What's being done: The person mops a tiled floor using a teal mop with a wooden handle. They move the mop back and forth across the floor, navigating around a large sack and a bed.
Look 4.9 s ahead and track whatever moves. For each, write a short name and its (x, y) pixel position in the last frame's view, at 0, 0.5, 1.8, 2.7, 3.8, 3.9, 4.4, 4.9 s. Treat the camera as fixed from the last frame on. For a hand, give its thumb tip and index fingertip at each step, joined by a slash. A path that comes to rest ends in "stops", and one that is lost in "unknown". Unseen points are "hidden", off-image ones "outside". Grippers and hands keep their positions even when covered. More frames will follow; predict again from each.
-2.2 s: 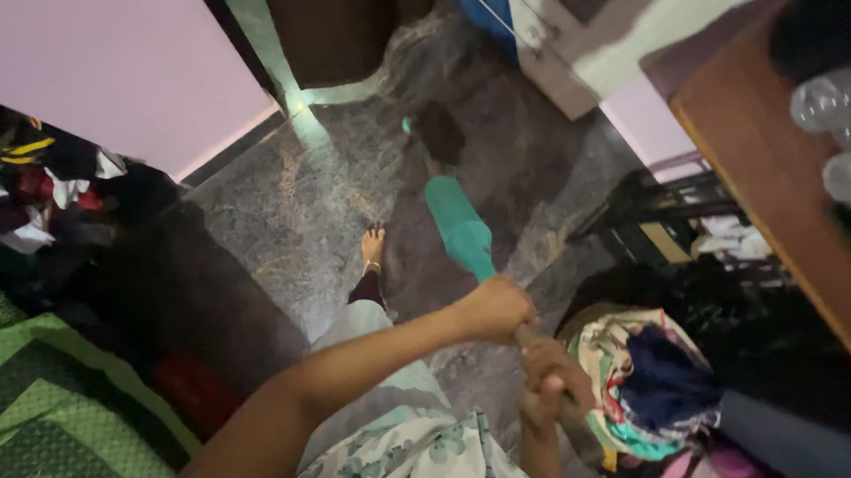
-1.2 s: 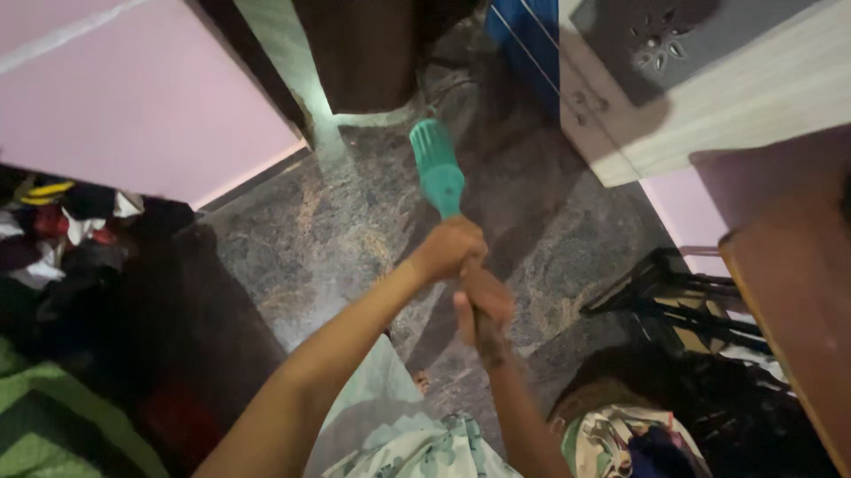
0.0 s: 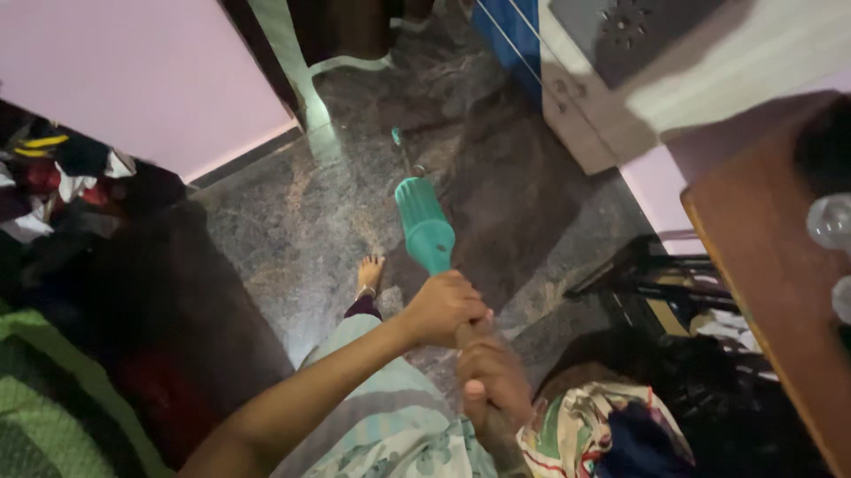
teal mop with wooden handle: (429, 239) (397, 33) (429, 315) (276, 75) outside (378, 476) (351, 279) (285, 181)
left hand: (488, 320)/(473, 320) (433, 109)/(439, 106) (505, 403)/(501, 388) (360, 148)/(354, 139) outside outside (399, 400)/(392, 373) (349, 275)/(352, 262)
right hand: (467, 386)/(468, 386) (412, 77)/(411, 83) (567, 457)/(547, 459) (331, 125)/(327, 144) outside outside (424, 426)/(415, 428) (335, 278)/(326, 284)

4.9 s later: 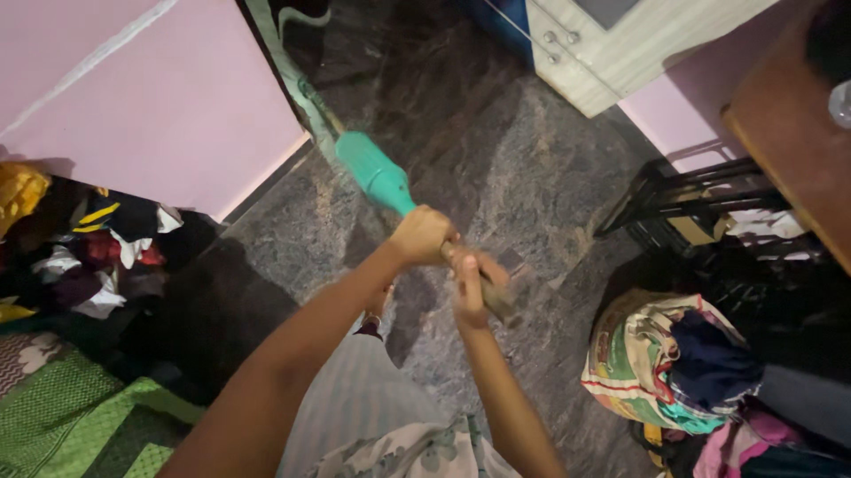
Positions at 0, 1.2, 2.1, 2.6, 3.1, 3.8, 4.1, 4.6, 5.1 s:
teal mop with wooden handle: (384, 182) outside (559, 142) (593, 246) (622, 459) (650, 381) (649, 262) (678, 254) (570, 448)
left hand: (456, 254)/(452, 242) outside (550, 211)/(546, 208) (589, 328)/(588, 322) outside (632, 469)/(636, 454) (619, 337)/(606, 329) (646, 324)/(638, 318) outside
right hand: (470, 256)/(460, 263) outside (525, 225)/(534, 227) (589, 356)/(602, 370) outside outside (631, 354)/(629, 369) (677, 337)/(669, 346) outside

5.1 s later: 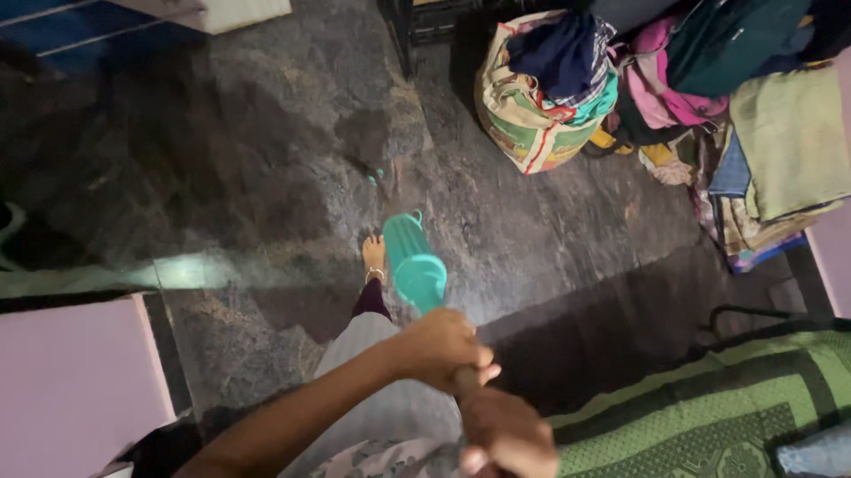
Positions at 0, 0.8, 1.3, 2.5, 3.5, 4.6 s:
teal mop with wooden handle: (419, 276) (378, 95) (373, 2) (467, 334) (455, 188) (440, 380)
left hand: (491, 375)/(463, 365) (449, 190)/(433, 184) (423, 93)/(412, 94) (502, 459)/(494, 447) (441, 285)/(438, 276) (419, 477)/(408, 463)
right hand: (466, 431)/(475, 443) (410, 175)/(427, 192) (390, 60)/(396, 83) outside (408, 297)/(424, 317) outside

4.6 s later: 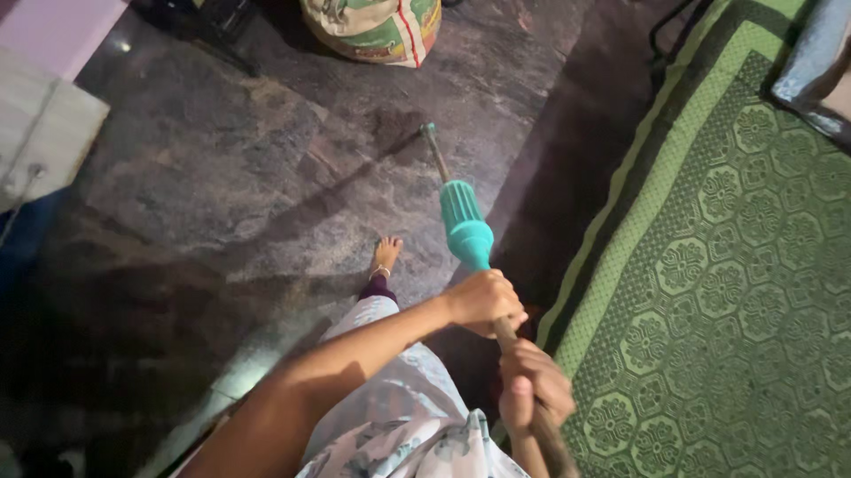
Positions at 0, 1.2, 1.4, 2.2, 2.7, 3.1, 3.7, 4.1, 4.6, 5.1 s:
teal mop with wooden handle: (469, 239) (477, 328) (473, 386) (485, 239) (474, 76) (464, 83) (363, 306) (360, 299) (469, 81) outside
left hand: (519, 321)/(503, 321) (537, 461)/(539, 442) outside (493, 356)/(488, 339) (473, 158)/(460, 154) (465, 157)/(453, 152) (387, 412)/(364, 380) (371, 404)/(355, 375) (480, 182)/(454, 170) outside
right hand: (520, 376)/(514, 383) outside outside (487, 348)/(481, 364) (423, 138)/(434, 153) (414, 143)/(425, 156) (245, 470)/(288, 472) (258, 452)/(294, 465) (415, 138)/(428, 176) outside

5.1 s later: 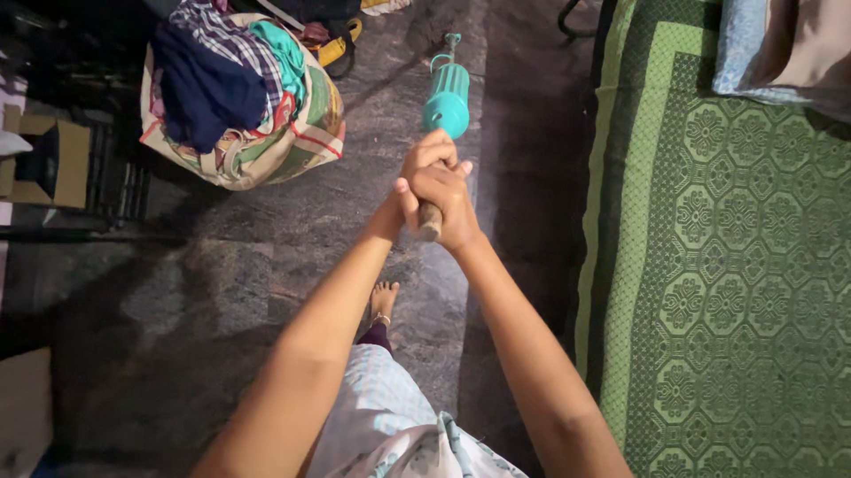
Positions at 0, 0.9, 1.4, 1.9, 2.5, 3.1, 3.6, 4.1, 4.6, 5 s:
teal mop with wooden handle: (445, 113) outside outside (579, 198) (608, 192) outside outside (587, 311) outside outside
left hand: (470, 165)/(445, 166) outside outside (585, 278)/(564, 274) (613, 270)/(587, 258) outside outside (556, 369)/(543, 361) outside outside
right hand: (405, 185)/(423, 203) outside outside (559, 282)/(565, 304) (603, 272)/(600, 279) outside outside (517, 394)/(530, 418) outside outside

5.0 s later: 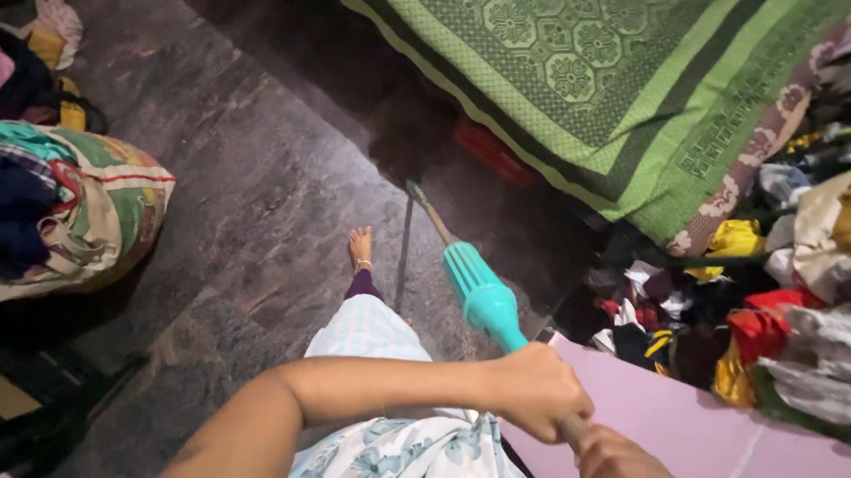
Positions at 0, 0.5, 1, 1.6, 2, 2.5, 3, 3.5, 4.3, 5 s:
teal mop with wooden handle: (489, 305) (475, 259) (421, 118) (438, 302) (456, 476) (388, 362) (268, 163) (330, 219) (460, 352) (287, 114)
left hand: (564, 432)/(560, 418) (524, 373)/(536, 359) (465, 189)/(450, 189) (522, 383)/(520, 368) outside (497, 421)/(487, 409) (366, 205)/(353, 210) (443, 250)/(427, 260) (586, 373)/(561, 379) (396, 134)/(387, 136)
right hand: (593, 447)/(590, 461) (554, 415)/(545, 426) (425, 189)/(430, 200) (538, 443)/(523, 440) outside outside (333, 218)/(338, 238) (439, 276)/(436, 274) (653, 465)/(637, 462) (392, 104)/(400, 132)

